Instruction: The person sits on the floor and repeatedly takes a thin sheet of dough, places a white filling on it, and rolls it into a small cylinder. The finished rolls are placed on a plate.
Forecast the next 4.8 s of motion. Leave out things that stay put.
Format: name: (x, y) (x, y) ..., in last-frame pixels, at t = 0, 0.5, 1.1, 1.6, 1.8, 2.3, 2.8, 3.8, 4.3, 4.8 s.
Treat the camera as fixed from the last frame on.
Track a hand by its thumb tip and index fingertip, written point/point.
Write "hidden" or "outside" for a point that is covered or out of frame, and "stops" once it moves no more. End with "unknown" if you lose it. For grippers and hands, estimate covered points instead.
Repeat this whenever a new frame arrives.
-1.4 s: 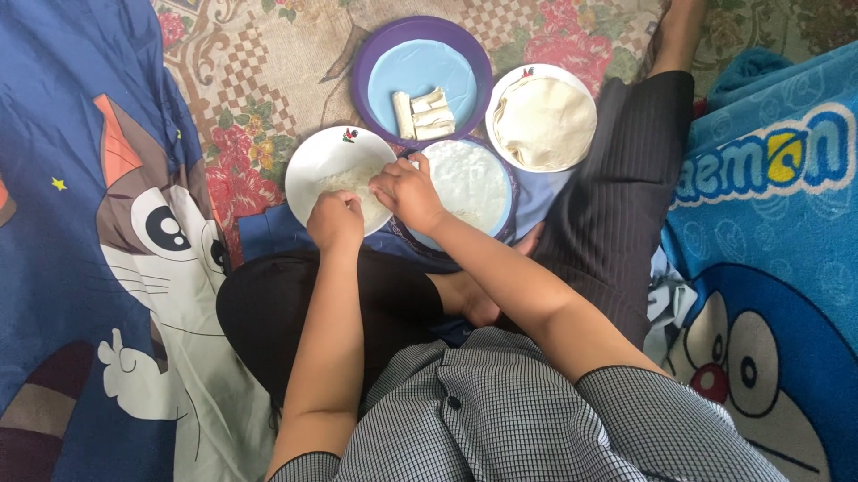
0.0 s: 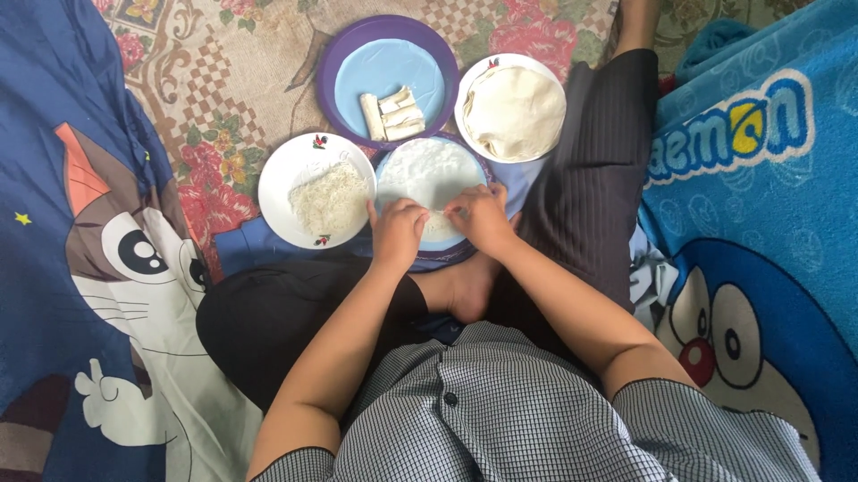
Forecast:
left hand: (427, 213)/(426, 214) (430, 222)/(422, 215) (427, 221)/(424, 221) (424, 218)/(424, 212) (431, 221)/(430, 218) (431, 218)/(428, 218) (430, 223)/(428, 221) (433, 232)/(427, 202) stops
right hand: (448, 216)/(446, 211) (435, 221)/(431, 217) (443, 222)/(443, 217) (442, 221)/(441, 216) (440, 225)/(439, 218) (441, 228)/(438, 212) (439, 228)/(440, 217) (446, 235)/(444, 200) stops

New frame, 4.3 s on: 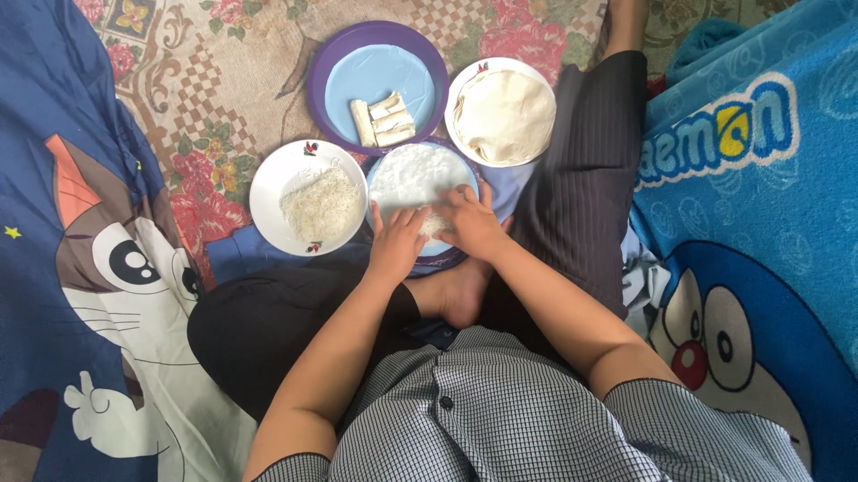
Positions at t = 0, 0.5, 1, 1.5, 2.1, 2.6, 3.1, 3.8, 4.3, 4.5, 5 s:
portion of shredded white filling: (433, 224) (433, 225) (430, 224) (429, 223) (433, 228) (430, 230) (412, 225) stops
left hand: (426, 237)/(426, 211) (425, 236)/(423, 211) (426, 235)/(421, 212) (421, 235)/(417, 210) (421, 230)/(421, 224) (423, 225)/(426, 221) (350, 217)/(338, 204) (327, 208)/(323, 207) (317, 199)/(315, 198) (324, 194)/(322, 192) (415, 202)/(413, 194)
right hand: (440, 238)/(435, 210) (439, 237)/(439, 217) (435, 238)/(435, 213) (441, 237)/(438, 212) (444, 220)/(443, 216) (437, 227)/(438, 221) (399, 212)/(399, 206) (341, 197)/(342, 193) (336, 195)/(335, 192) (342, 193)/(339, 191) (426, 202)/(426, 196)

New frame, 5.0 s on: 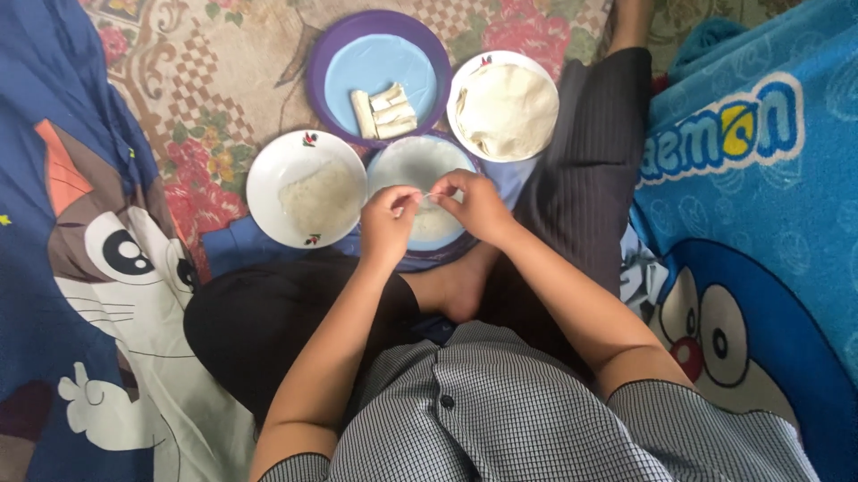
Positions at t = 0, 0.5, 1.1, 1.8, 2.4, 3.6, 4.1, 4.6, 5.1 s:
left hand: (421, 200)/(419, 192) (426, 216)/(424, 217) (420, 214)/(411, 215) (428, 230)/(418, 209) (428, 231)/(421, 207) (340, 216)/(330, 203) (335, 209)/(332, 210) (345, 201)/(343, 196) (416, 216)/(416, 210)
right hand: (432, 200)/(432, 194) (451, 213)/(448, 208) (448, 218)/(450, 213) (439, 233)/(439, 208) (437, 233)/(438, 211) (362, 205)/(356, 203) (347, 206)/(349, 199) (356, 192)/(351, 189) (428, 210)/(423, 204)

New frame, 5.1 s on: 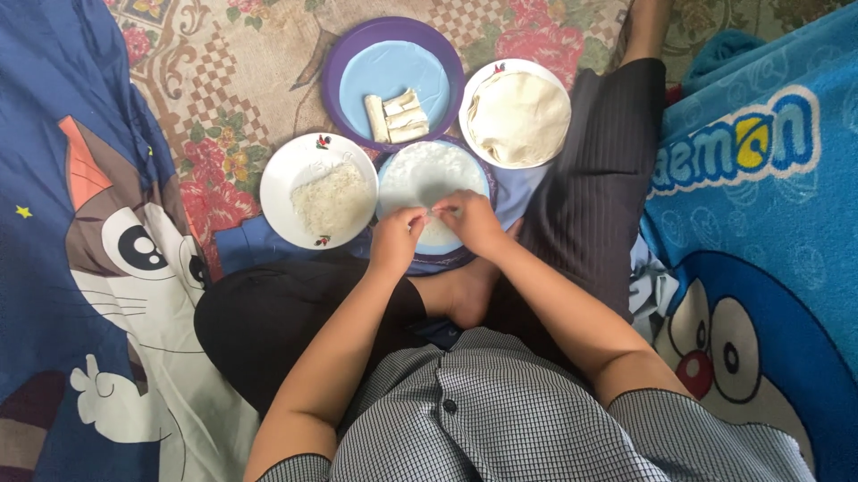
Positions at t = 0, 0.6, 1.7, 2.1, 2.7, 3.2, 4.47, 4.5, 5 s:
portion of shredded white filling: (434, 229) (428, 223) (411, 222) (411, 223) (427, 225) (436, 226) stops
left hand: (425, 218)/(425, 212) (421, 233)/(419, 205) (397, 225)/(398, 199) (392, 224)/(396, 197) (423, 232)/(415, 217) (430, 234)/(421, 213) (435, 231)/(428, 234) stops
right hand: (437, 213)/(433, 207) (432, 238)/(429, 214) (421, 240)/(420, 225) (414, 241)/(408, 217) (433, 239)/(424, 221) (450, 240)/(442, 205) (445, 231)/(450, 227) stops

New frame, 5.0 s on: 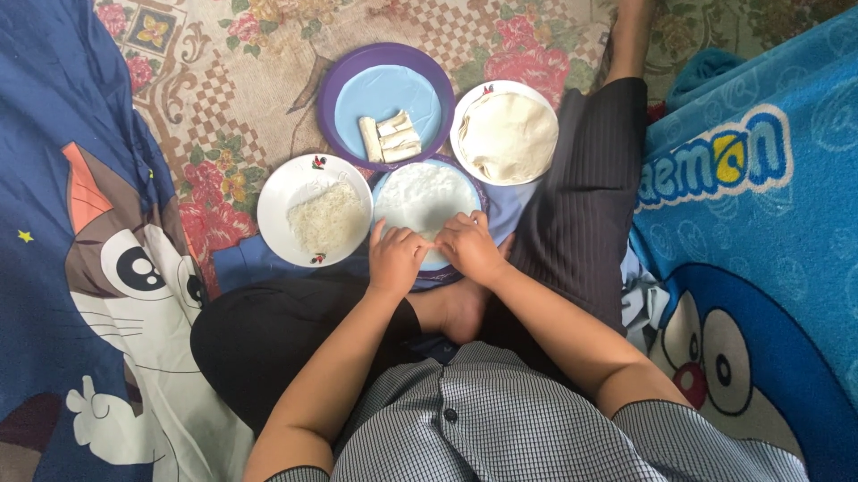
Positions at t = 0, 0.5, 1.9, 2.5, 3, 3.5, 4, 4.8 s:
left hand: (431, 243)/(421, 248) (436, 245)/(417, 215) (434, 252)/(430, 224) (387, 222)/(373, 203) (355, 230)/(338, 217) (332, 220)/(331, 221) (333, 216)/(331, 213) (414, 223)/(413, 212)
right hand: (436, 248)/(441, 246) (447, 227)/(441, 218) (441, 247)/(441, 225) (412, 230)/(409, 220) (359, 221)/(359, 213) (351, 219)/(353, 215) (347, 207)/(344, 207) (420, 218)/(417, 213)

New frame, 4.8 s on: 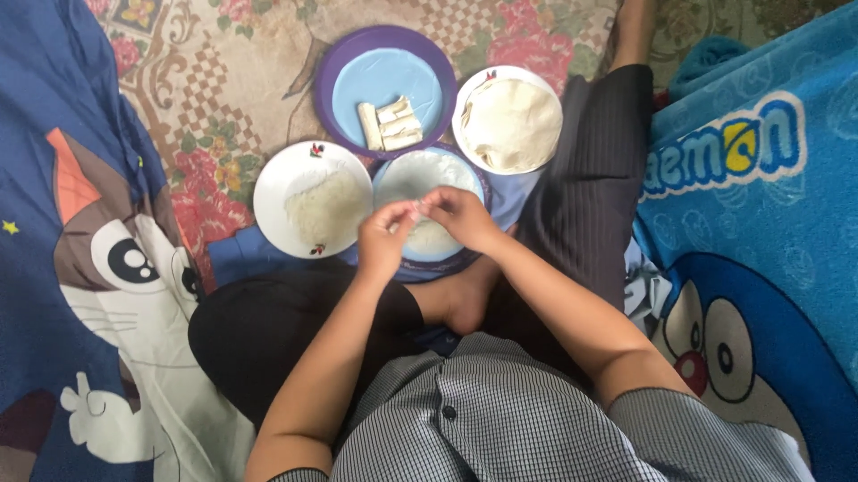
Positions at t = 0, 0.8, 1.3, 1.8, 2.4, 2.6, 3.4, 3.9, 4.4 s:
left hand: (417, 215)/(416, 204) (416, 234)/(414, 226) (411, 228)/(409, 228) (408, 228)/(408, 228) (427, 242)/(422, 226) (428, 246)/(423, 220) (435, 244)/(430, 223) (423, 244)/(418, 223) (418, 245)/(415, 228)
right hand: (424, 210)/(420, 205) (424, 242)/(421, 230) (421, 238)/(421, 231) (425, 243)/(422, 228) (437, 246)/(433, 227) (445, 249)/(442, 215) (446, 247)/(443, 224) (447, 241)/(443, 223) (456, 236)/(452, 224)

